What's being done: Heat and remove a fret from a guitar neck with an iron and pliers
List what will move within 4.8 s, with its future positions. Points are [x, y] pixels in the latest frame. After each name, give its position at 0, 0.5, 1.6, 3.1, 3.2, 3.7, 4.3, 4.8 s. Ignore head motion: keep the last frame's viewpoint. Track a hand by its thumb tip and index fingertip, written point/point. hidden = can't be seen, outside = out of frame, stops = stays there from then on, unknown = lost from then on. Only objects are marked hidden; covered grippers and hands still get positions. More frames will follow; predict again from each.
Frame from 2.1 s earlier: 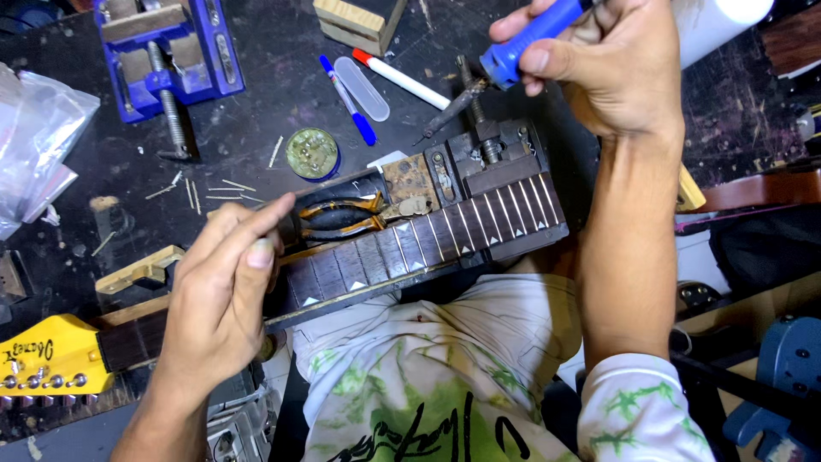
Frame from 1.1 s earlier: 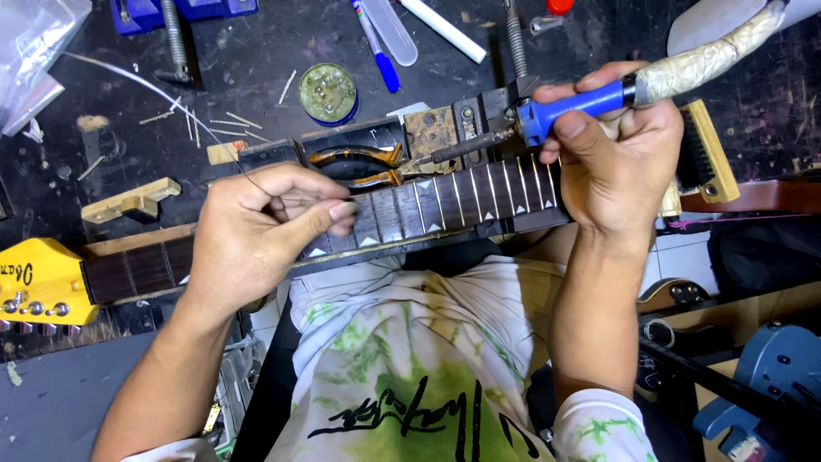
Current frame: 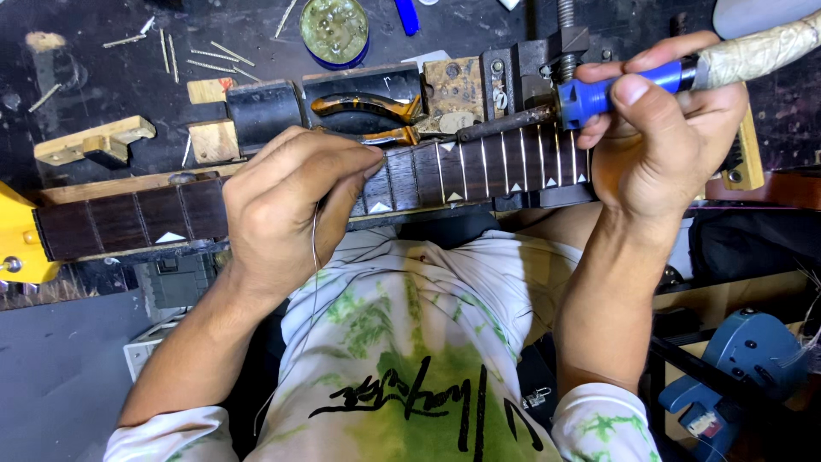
blue-handled soldering iron: [641, 85] [639, 84] [638, 85] [634, 96] [632, 97] [632, 105] [628, 107] [628, 112]
thin solder wire: [314, 237] [314, 234] [316, 235] [317, 244] [318, 244] [318, 248] [319, 253] [320, 260]
left hand: [364, 157]/[375, 155] [364, 159]/[376, 157] [371, 159]/[377, 158] [377, 173]/[383, 169] [379, 172]/[385, 171] [381, 176]/[390, 175] [381, 181]/[393, 183] [390, 192]/[398, 185]
right hand: [620, 75]/[634, 65] [617, 77]/[633, 65] [614, 78]/[629, 67] [614, 89]/[628, 78] [613, 88]/[627, 80] [612, 95]/[626, 87] [611, 101]/[623, 89] [609, 104]/[620, 93]

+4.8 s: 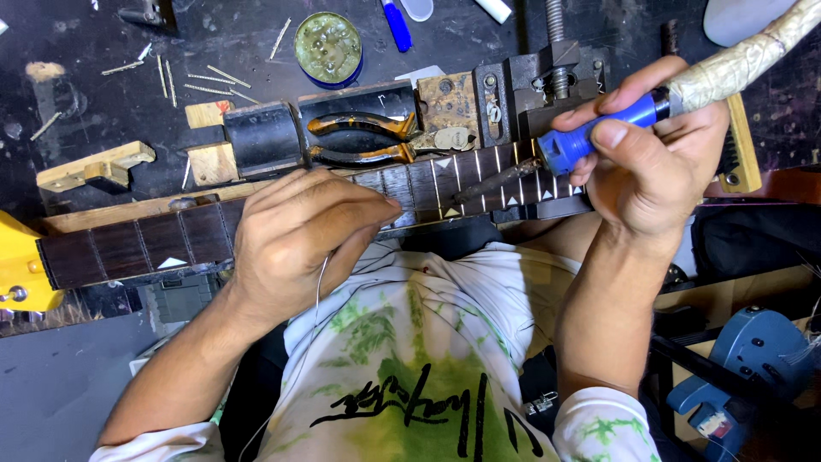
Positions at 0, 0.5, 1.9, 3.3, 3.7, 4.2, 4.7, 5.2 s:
blue-handled soldering iron: [620, 126] [619, 127] [618, 121] [619, 123] [617, 116] [621, 112] [621, 106] [622, 104]
thin solder wire: [319, 282] [319, 285] [315, 275] [321, 258] [317, 254] [329, 252] [333, 251] [339, 247]
left hand: [386, 213]/[394, 206] [387, 216]/[395, 212] [388, 217]/[395, 204] [388, 202]/[393, 193] [379, 193]/[387, 186] [391, 194]/[393, 185] [392, 191]/[394, 182] [396, 186]/[398, 174]
right hand: [600, 119]/[611, 107] [602, 119]/[612, 106] [600, 117]/[610, 104] [599, 117]/[608, 106] [598, 110]/[608, 99] [603, 109]/[610, 96] [603, 100]/[613, 92] [600, 100]/[612, 89]

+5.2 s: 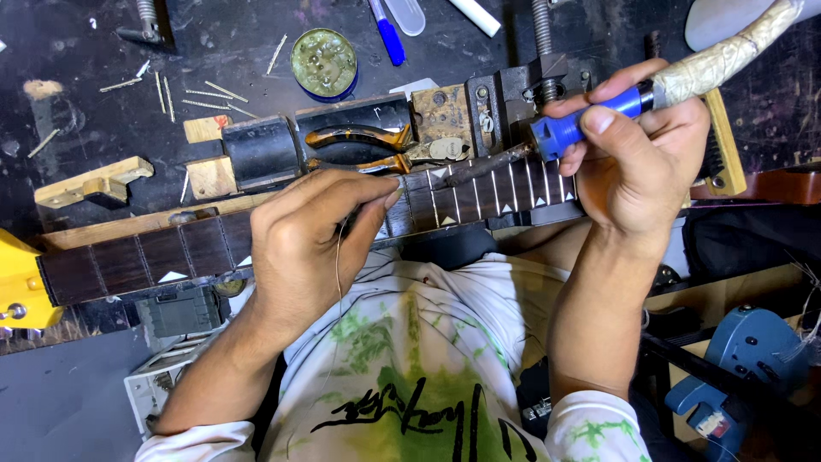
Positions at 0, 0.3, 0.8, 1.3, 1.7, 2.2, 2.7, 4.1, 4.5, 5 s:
left hand: [393, 196]/[395, 184] [391, 194]/[396, 181] [384, 185]/[386, 172] [384, 185]/[386, 172] [384, 183]/[385, 171] [381, 185]/[386, 172] [384, 182]/[385, 169] [386, 185]/[387, 172] [390, 191]/[391, 182] [392, 195]/[396, 186]
right hand: [588, 110]/[598, 99] [588, 109]/[599, 98] [586, 104]/[594, 91] [588, 95]/[597, 86] [588, 98]/[596, 88] [587, 96]/[596, 80] [586, 102]/[598, 85] [581, 112]/[590, 98] [580, 119]/[592, 102] [580, 122]/[587, 112]

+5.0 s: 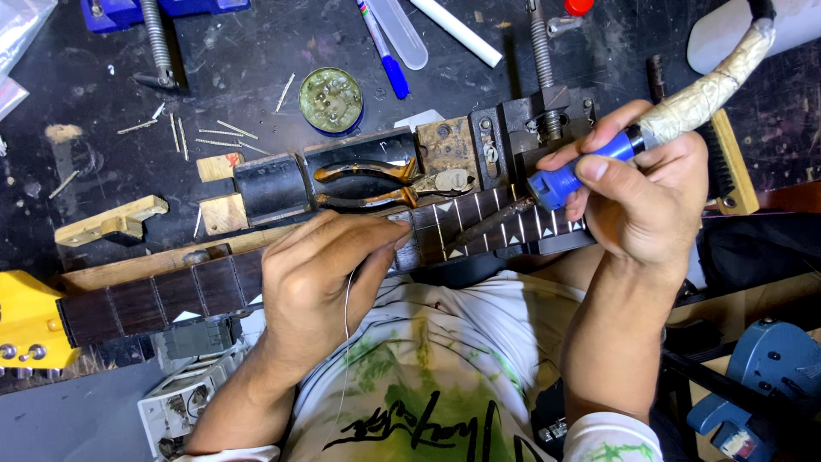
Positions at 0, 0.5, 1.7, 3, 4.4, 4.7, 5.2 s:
blue-handled soldering iron: [603, 159] [601, 163] [605, 149] [609, 129] [606, 149] [604, 153] [603, 158]
right hand: [582, 159]/[589, 148] [581, 165]/[587, 152] [583, 150]/[591, 136] [583, 133]/[594, 115] [582, 151]/[591, 137] [582, 157]/[591, 140] [581, 160]/[587, 146]

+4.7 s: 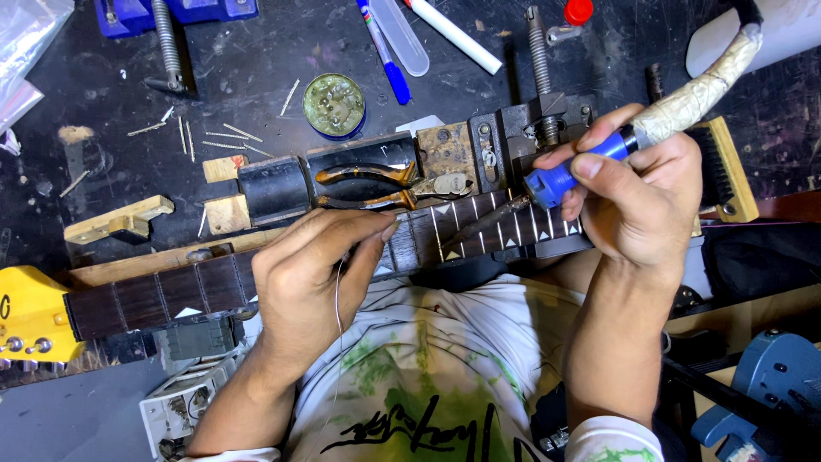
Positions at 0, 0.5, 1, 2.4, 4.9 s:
blue-handled soldering iron: [599, 158] [599, 162] [595, 165] [601, 137] hidden
thin solder wire: [337, 295] [338, 293] [336, 293] [334, 290] [10, 446]
left hand: [388, 228]/[389, 217] [388, 227]/[389, 219] [386, 227]/[388, 219] [385, 227]/[387, 219] [94, 340]/[101, 340]
right hand: [577, 161]/[587, 144] [576, 164]/[582, 151] [575, 167]/[582, 156] [578, 140]/[589, 125] unknown

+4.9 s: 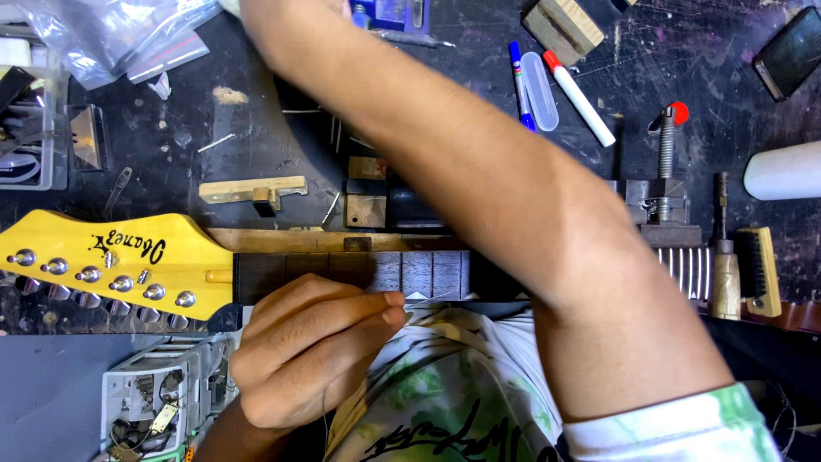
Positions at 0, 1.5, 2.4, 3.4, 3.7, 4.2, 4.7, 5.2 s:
blue-handled soldering iron: hidden outside [330, 47] [322, 61] stops
thin solder wire: [325, 400] [333, 405] [350, 400] [377, 395] [429, 353] [481, 348] [541, 342] [586, 392]
orange and black pliers: [530, 229] [530, 229] [530, 229] [530, 229] [530, 229] [500, 220] [685, 144] [653, 151]
left hand: [400, 317]/[399, 318] [399, 321]/[405, 320] [417, 320]/[425, 318] [430, 313]/[425, 306] [464, 270]/[467, 227] [418, 287]/[426, 278] [619, 294]/[623, 240] [668, 340]/[670, 273]

